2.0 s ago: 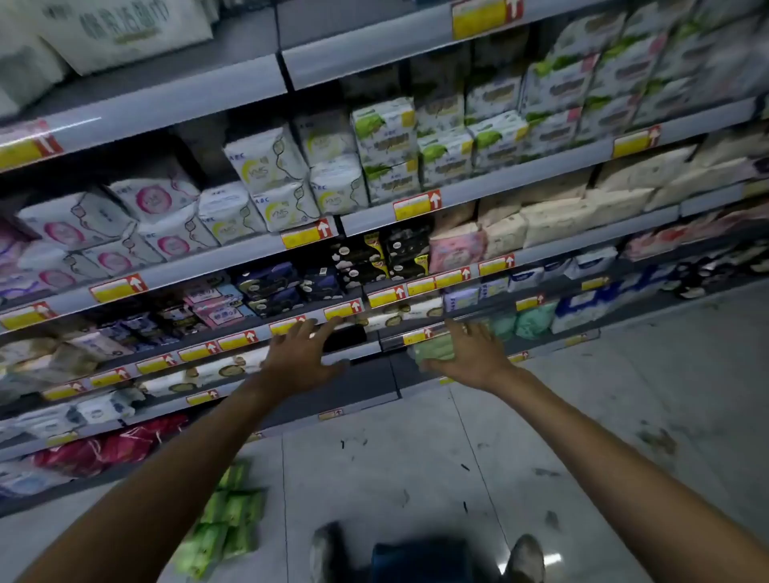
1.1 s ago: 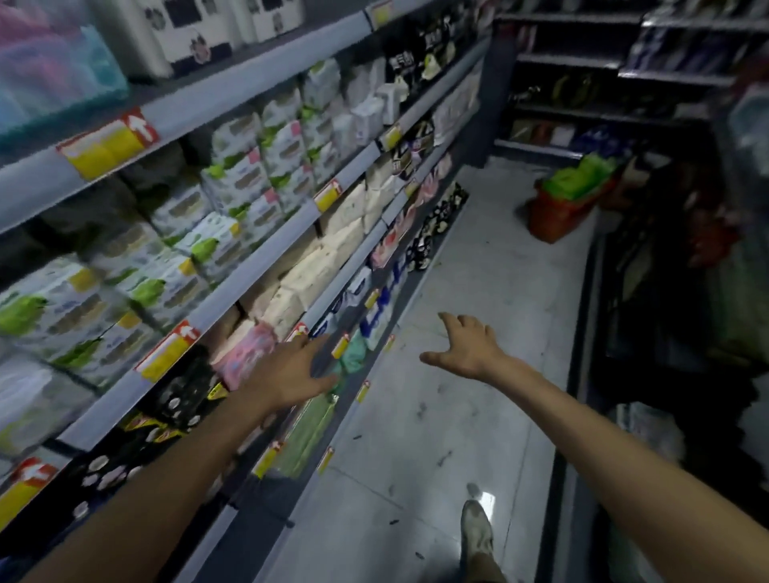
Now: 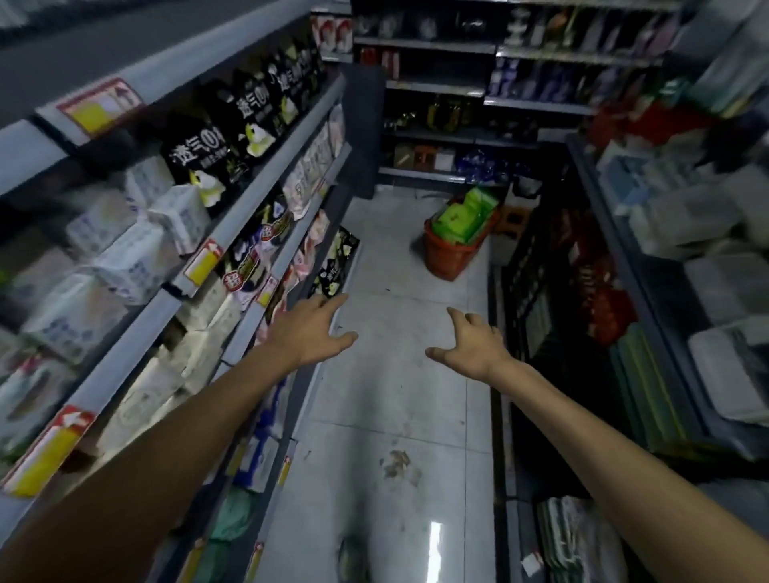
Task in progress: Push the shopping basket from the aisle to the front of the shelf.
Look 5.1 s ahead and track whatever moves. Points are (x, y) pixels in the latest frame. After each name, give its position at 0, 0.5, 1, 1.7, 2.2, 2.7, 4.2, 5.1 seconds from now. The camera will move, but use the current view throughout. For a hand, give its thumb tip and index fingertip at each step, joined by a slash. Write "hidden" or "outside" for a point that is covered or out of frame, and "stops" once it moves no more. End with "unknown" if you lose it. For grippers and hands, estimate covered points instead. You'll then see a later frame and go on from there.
left hand: (359, 333)/(346, 291) (383, 242)/(377, 216) (427, 174)/(419, 163) (434, 134)/(432, 126) (458, 129)/(458, 126) (476, 147)/(479, 145) (488, 206)/(483, 206) (491, 203)/(484, 205)
right hand: (425, 347)/(451, 306) (437, 257)/(463, 231) (471, 194)/(490, 181) (468, 149)/(483, 145) (477, 146)/(492, 151) (476, 171)/(490, 179) (462, 232)/(452, 245) (458, 227)/(448, 232)

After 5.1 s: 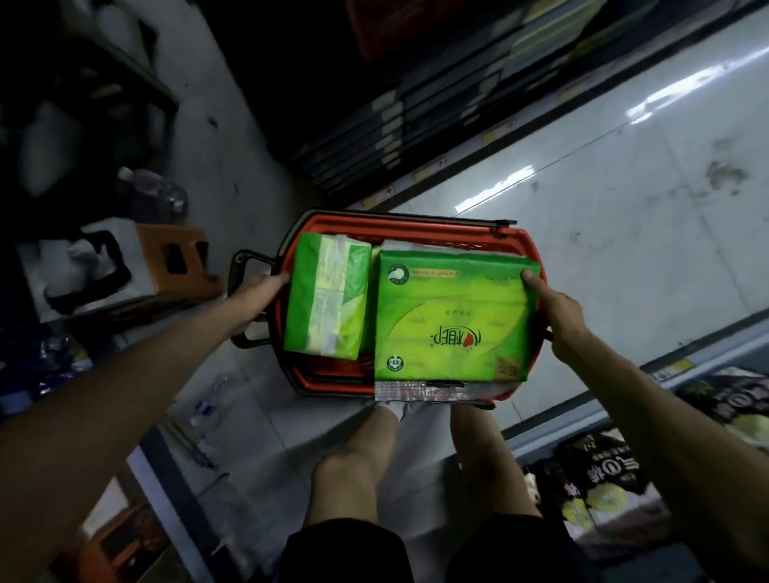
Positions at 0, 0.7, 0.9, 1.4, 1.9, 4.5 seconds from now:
red shopping basket: (408, 307) (648, 248) (737, 223) outside outside outside
large green tissue pack: (454, 322) outside outside outside outside outside
green tissue pack with clear handle strip: (328, 296) (657, 146) outside outside outside outside
left hand: (293, 272)/(289, 291) (693, 54)/(594, 119) outside/(712, 55) outside outside outside
right hand: (522, 273)/(527, 294) outside outside outside outside outside

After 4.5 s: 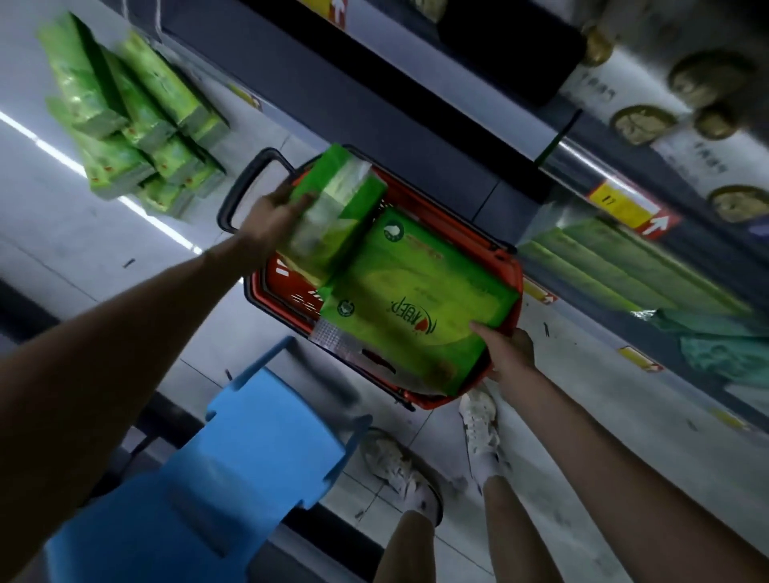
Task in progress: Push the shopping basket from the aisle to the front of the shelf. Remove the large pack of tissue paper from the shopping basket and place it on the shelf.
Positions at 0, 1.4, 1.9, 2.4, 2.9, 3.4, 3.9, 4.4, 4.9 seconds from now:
red shopping basket: (382, 282) (441, 365) stops
large green tissue pack: (415, 304) (421, 316) (421, 316) (421, 316) (421, 316) (421, 316) (421, 316) (491, 382) (486, 386)
green tissue pack with clear handle strip: (330, 214) (331, 219) (331, 219) (340, 228) (340, 244) (343, 252) (409, 300) (413, 297) (416, 290)
left hand: (315, 195)/(308, 201) (342, 207)/(368, 121) (332, 179)/(357, 121) (360, 209)/(377, 178) (365, 212)/(386, 184) (365, 206)/(373, 188) (408, 273)/(429, 249) (406, 269)/(433, 238) (409, 258)/(434, 233)
right hand: (470, 320)/(487, 327) (410, 214)/(457, 166) (368, 215)/(416, 202) (368, 267)/(407, 221) (375, 276)/(411, 234) (381, 279)/(418, 237) (445, 323)/(488, 279) (450, 333)/(510, 287) (457, 331)/(500, 286)

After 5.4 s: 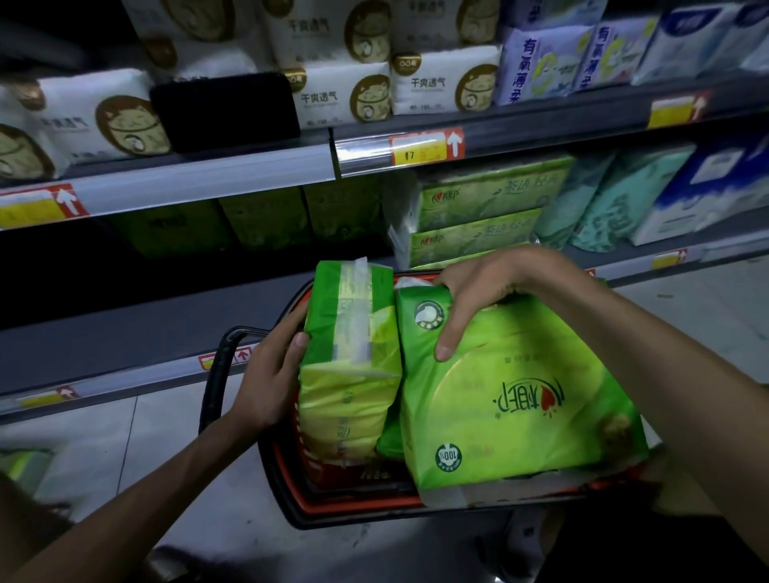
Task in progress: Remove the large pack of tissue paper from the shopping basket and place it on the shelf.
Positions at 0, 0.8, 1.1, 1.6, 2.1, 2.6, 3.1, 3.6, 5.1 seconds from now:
large green tissue pack: (517, 387) (539, 215) (454, 180) (449, 63) (202, 186) outside outside (1, 373) (155, 303)
green tissue pack with clear handle strip: (348, 361) (340, 372) (326, 379) stops
left hand: (308, 327)/(317, 296) (299, 284)/(306, 266) (305, 212)/(343, 208) (269, 222)/(309, 213) (121, 283)/(122, 229) outside outside outside (109, 336)/(115, 321)
right hand: (442, 360)/(426, 321) (569, 143)/(528, 92) (515, 81)/(500, 49) outside (341, 178)/(328, 162) (108, 279)/(197, 224) (97, 381)/(123, 358) (81, 399)/(111, 365) (207, 321)/(228, 306)

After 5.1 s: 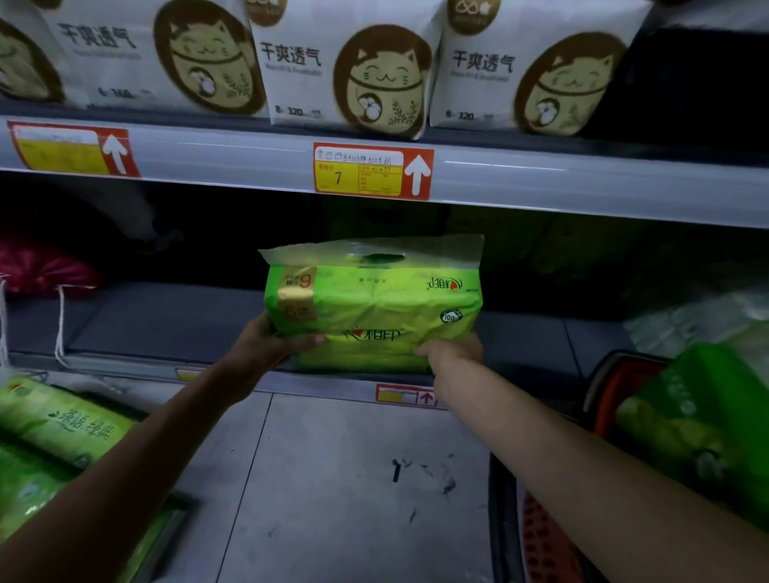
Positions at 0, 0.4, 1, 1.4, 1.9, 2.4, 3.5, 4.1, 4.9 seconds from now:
large green tissue pack: (373, 313) (373, 307) (374, 269) (380, 255) stops
green tissue pack with clear handle strip: (703, 421) (703, 421) (703, 421) (703, 421) (703, 421) (703, 421) outside outside outside
left hand: (325, 343)/(314, 318) (337, 340)/(317, 340) (338, 311)/(329, 310) (351, 301)/(342, 293) (364, 316)/(345, 284) (514, 386)/(507, 361) outside outside outside
right hand: (417, 349)/(441, 336) (377, 343)/(431, 344) (380, 302)/(421, 306) (398, 293)/(428, 291) (401, 322)/(399, 308) (508, 336)/(501, 280) outside outside outside

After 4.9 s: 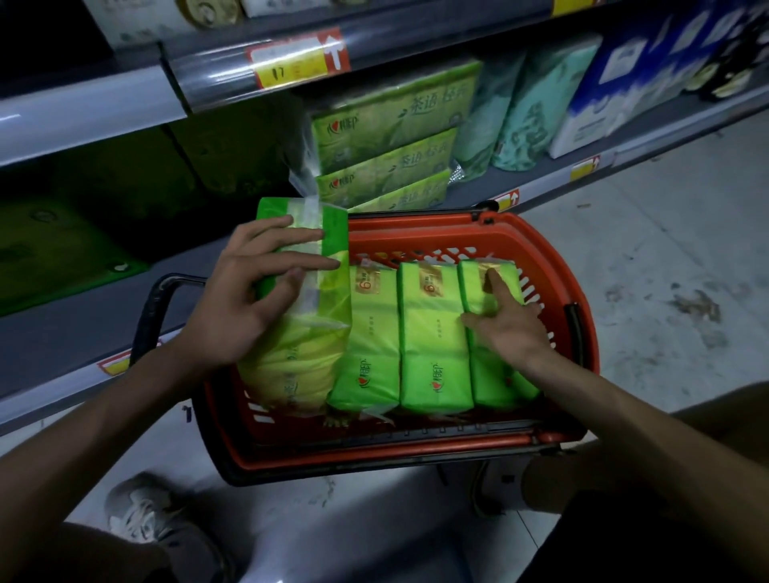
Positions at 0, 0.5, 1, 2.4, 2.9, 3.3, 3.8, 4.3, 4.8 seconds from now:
red shopping basket: (402, 349) (402, 349) (402, 349) (396, 332) (392, 334) (391, 336) (411, 328) (398, 336) (398, 336)
large green tissue pack: (499, 334) (499, 326) (506, 292) (502, 280) (492, 287) (489, 268) (466, 144) (326, 69) outside
green tissue pack with clear handle strip: (300, 303) (287, 310) (276, 312) stops
left hand: (303, 267)/(331, 260) (297, 265)/(327, 262) (299, 275)/(317, 265) (394, 422)/(417, 376) (397, 457)/(416, 396) (395, 455)/(410, 414) (441, 419)/(448, 367) (290, 223)/outside outside
right hand: (462, 314)/(494, 267) (461, 307)/(496, 267) (481, 266)/(510, 219) (473, 248)/(507, 206) (457, 292)/(479, 212) (455, 252)/(478, 184) (446, 148)/outside (374, 175)/outside outside

